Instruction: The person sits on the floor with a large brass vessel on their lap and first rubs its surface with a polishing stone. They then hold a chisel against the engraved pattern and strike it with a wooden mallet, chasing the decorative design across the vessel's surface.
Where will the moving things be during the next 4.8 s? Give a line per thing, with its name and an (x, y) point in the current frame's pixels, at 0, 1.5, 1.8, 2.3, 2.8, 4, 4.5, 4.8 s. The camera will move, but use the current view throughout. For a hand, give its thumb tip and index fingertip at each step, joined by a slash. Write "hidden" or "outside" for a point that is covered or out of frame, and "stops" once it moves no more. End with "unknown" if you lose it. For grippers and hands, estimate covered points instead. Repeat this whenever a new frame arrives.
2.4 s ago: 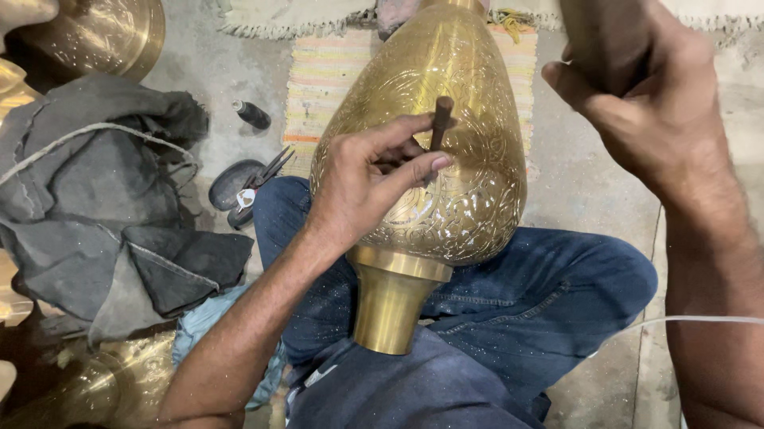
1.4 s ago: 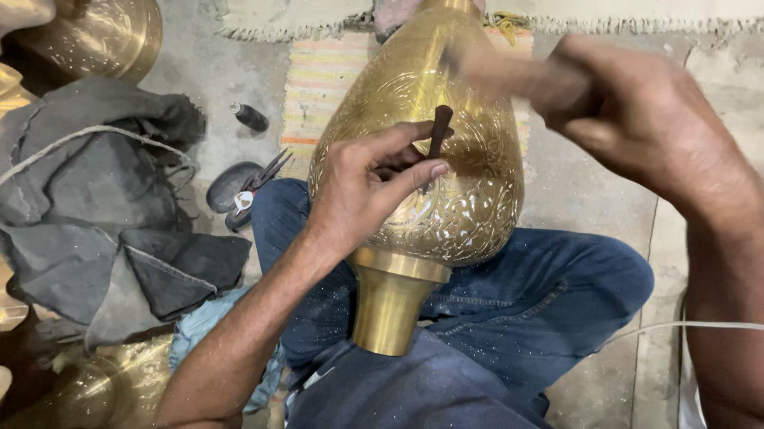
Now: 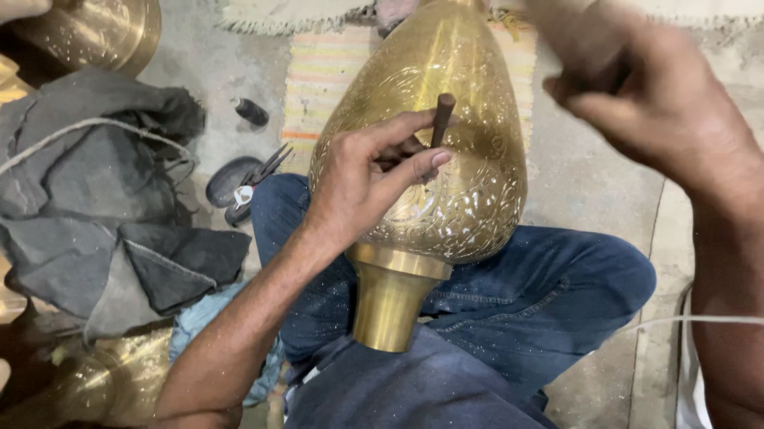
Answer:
small dark metal chisel: (437, 133) (438, 132) (440, 134) (442, 135) (440, 135) (428, 131) (309, 156) (308, 145)
wooden mallet stick: (585, 50) (611, 51) (594, 55) (558, 83) (552, 107) (555, 119) (546, 219) (544, 221)
left hand: (438, 160)/(432, 120) (440, 161)/(436, 122) (438, 161)/(437, 122) (444, 159)/(440, 119) (439, 160)/(438, 123) (426, 150)/(423, 113) (319, 135)/(328, 144) (320, 125)/(330, 137)
right hand: (553, 111)/(561, 78) (559, 92)/(581, 73) (550, 110)/(570, 76) (540, 123)/(550, 94) (558, 132)/(574, 89) (562, 147)/(578, 116) (530, 196)/(529, 187) (517, 197)/(515, 187)

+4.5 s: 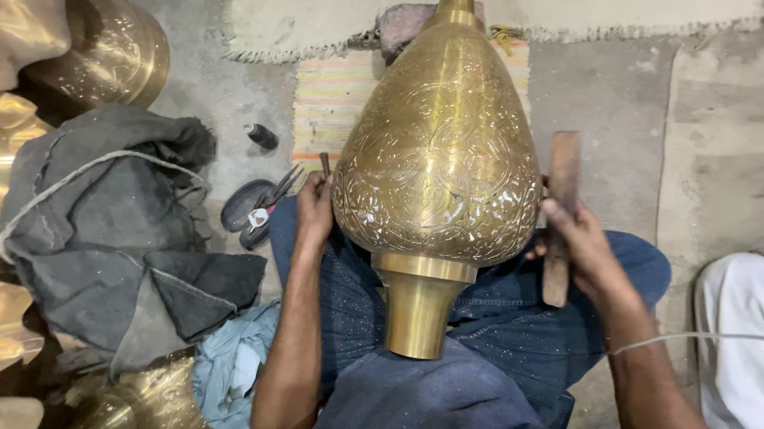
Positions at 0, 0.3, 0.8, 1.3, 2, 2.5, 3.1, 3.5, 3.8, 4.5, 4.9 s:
small dark metal chisel: (326, 174) (325, 164) (325, 151) (464, 203) (460, 209) (461, 209) (465, 205) stops
wooden mallet stick: (560, 219) (560, 220) (547, 221) (542, 187) (608, 189) (608, 193) (618, 174) (613, 193) (601, 183) (595, 176) (603, 194)
left hand: (335, 153)/(343, 161) (337, 144)/(345, 154) (330, 153)/(326, 151) (463, 227)/(467, 196) (458, 227)/(461, 204) (457, 227)/(464, 204) (460, 223)/(468, 192) stops
right hand: (543, 198)/(538, 190) (533, 199)/(527, 191) (532, 194)/(518, 195) (535, 203)/(539, 148) (588, 181)/(598, 153) (591, 200)/(608, 175) (591, 192)/(616, 174) (588, 195)/(612, 172) (583, 198)/(606, 177) (579, 182)/(603, 169) (578, 194)/(602, 176)

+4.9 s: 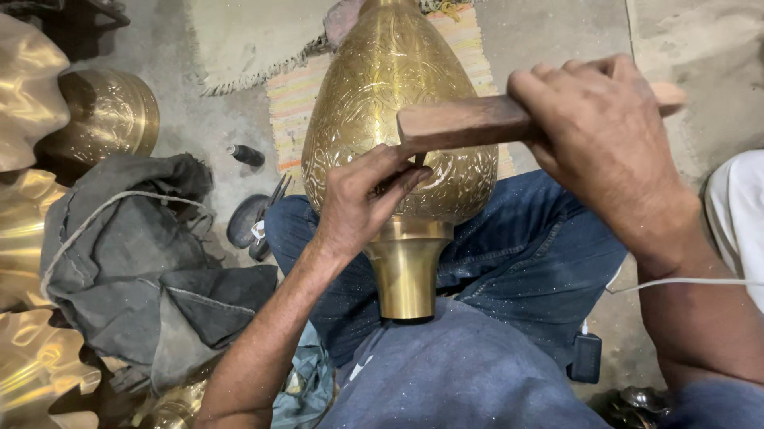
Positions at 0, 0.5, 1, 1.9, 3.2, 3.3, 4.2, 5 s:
wooden mallet stick: (535, 114) (536, 113) (534, 110) (548, 65) (525, 114) (534, 102) (529, 115) (536, 100)

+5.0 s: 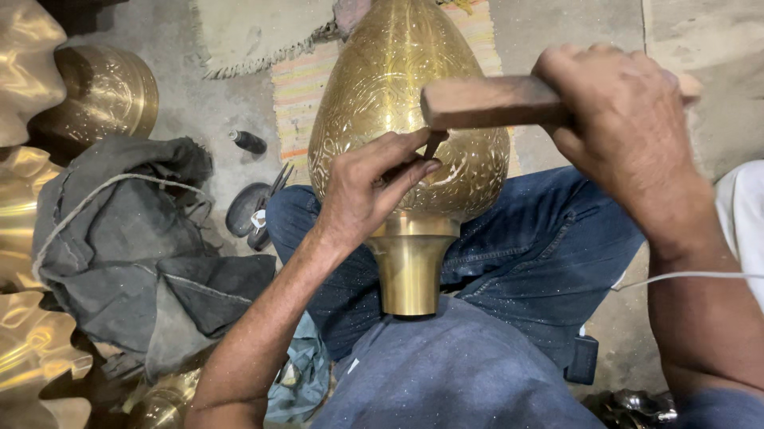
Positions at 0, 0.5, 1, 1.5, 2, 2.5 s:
wooden mallet stick: (556, 98) (550, 103) (554, 97) (553, 96) (544, 82) (552, 75)

